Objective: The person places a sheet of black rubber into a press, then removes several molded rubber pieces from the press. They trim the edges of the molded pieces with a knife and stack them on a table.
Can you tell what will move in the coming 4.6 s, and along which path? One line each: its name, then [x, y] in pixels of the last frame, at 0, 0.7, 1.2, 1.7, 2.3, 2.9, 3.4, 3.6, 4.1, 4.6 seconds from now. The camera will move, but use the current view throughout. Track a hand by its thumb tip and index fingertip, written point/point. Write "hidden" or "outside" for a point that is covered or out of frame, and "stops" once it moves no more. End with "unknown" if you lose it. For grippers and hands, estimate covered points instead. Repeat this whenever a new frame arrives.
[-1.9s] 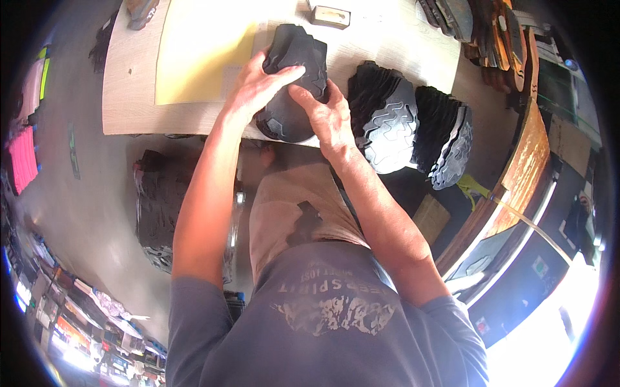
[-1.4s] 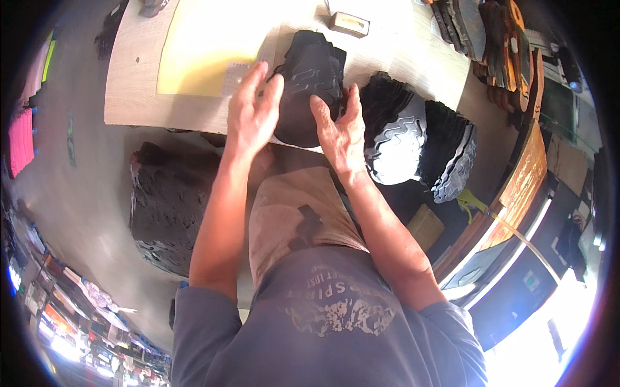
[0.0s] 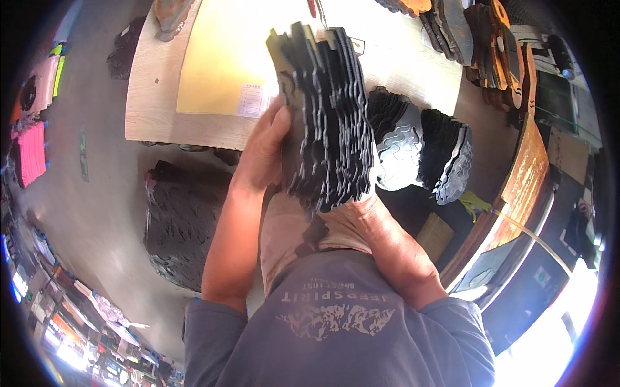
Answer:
stack of black rubber soles: [325, 116] [320, 144] [329, 163] [347, 170] [285, 157] [230, 179] [224, 187] [221, 180] [230, 184] [214, 161]
green air blow gun: [472, 202] [472, 202] [472, 202] [472, 202] [438, 230] [413, 322] [419, 303] [411, 318] [456, 280] [454, 278]
left hand: [281, 104]/[304, 88] [288, 136]/[291, 121] [310, 180]/[298, 145] [334, 180]/[323, 138] [257, 192]/[260, 149] [196, 223]/[205, 185] [196, 224]/[206, 181] [190, 223]/[202, 179] [189, 219]/[205, 179] [182, 205]/[200, 166]
right hand: [341, 126]/[320, 113] [381, 165]/[376, 110] [399, 187]/[394, 134] [473, 203]/[483, 190] [447, 248]/[452, 226] [417, 288]/[429, 276] [418, 280]/[435, 255] [413, 296]/[421, 278] [431, 257]/[447, 235] [428, 255]/[436, 237]

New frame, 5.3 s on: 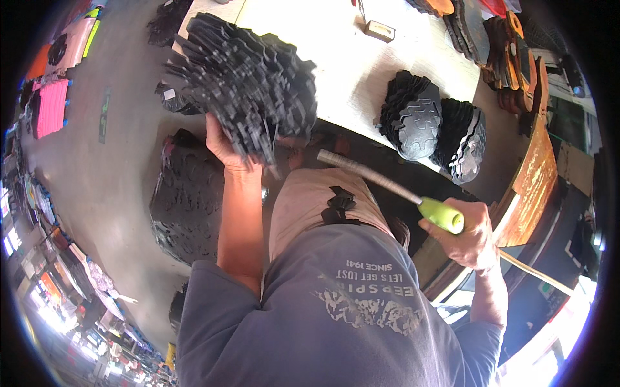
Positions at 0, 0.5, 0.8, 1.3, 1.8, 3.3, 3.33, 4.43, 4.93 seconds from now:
stack of black rubber soles: [247, 87] [250, 105] [281, 128] [290, 110] [301, 114] [325, 79] [324, 76] [333, 66] [337, 66]
green air blow gun: [441, 215] [464, 213] [478, 189] [457, 210] [479, 181] [484, 192] stops
left hand: [200, 121]/[223, 87] [209, 131]/[232, 94] [234, 168]/[255, 113] [255, 150]/[262, 104] [275, 147]/[282, 105] [310, 109]/[317, 88] [312, 106]/[318, 85] [317, 88]/[319, 34] [314, 81]/[326, 42]
right hand: [425, 226]/[428, 206] [429, 234]/[448, 207] [447, 203]/[465, 184] [435, 224]/[441, 208] [451, 192]/[454, 175] [326, 151]/[380, 75] [326, 138]/[378, 69] [350, 105]/[369, 32] [349, 90]/[354, 43]

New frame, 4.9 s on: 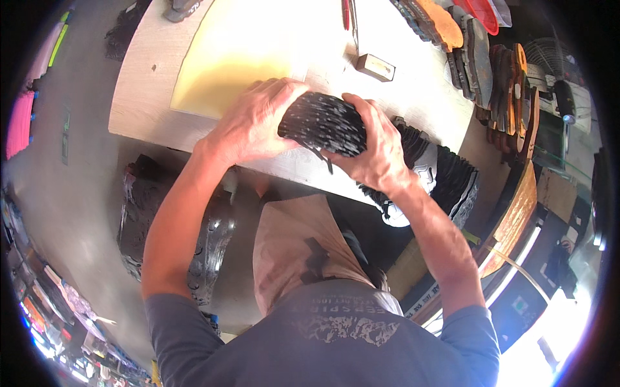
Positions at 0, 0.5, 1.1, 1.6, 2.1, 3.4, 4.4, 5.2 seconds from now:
stack of black rubber soles: [323, 124] [332, 106] [321, 108] [333, 111] [349, 114] stops
small rectangular box: [376, 68] [376, 68] [376, 68] [376, 68] [412, 53] [397, 37] stops
stack of black rubber soles: [415, 169] [415, 169] [415, 169] [415, 169] [415, 169] [395, 166] [396, 172] [367, 201]
left hand: [291, 137]/[309, 87] [304, 89]/[335, 86] [296, 99]/[274, 73] [305, 101]/[290, 68] [277, 113]/[274, 83] [390, 171]/[364, 149] [371, 191]/[362, 152] [331, 242]/[325, 191]
right hand: [333, 150]/[348, 93] [312, 165]/[330, 123] [323, 121]/[340, 110] [327, 124]/[355, 102] [398, 61]/[413, 55] [403, 167]/[424, 159] [386, 192]/[416, 158] [360, 233]/[392, 176]

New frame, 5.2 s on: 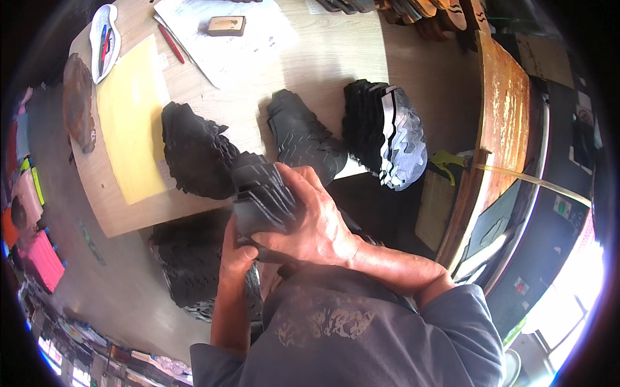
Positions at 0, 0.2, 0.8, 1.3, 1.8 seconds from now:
green air blow gun: [446, 160] [446, 160] [446, 160] [413, 196] [415, 281]
stack of black rubber soles: [265, 201] [268, 205] [224, 233] [184, 277] [163, 277]
left hand: [254, 250]/[253, 199] [254, 248]/[258, 205] [199, 248]/[212, 214] [173, 292]/[172, 264] [154, 291]/[146, 265]
right hand: [264, 236]/[281, 163] [264, 246]/[286, 171] [464, 150]/[468, 136] [432, 200]/[436, 185] [436, 246]/[433, 230]

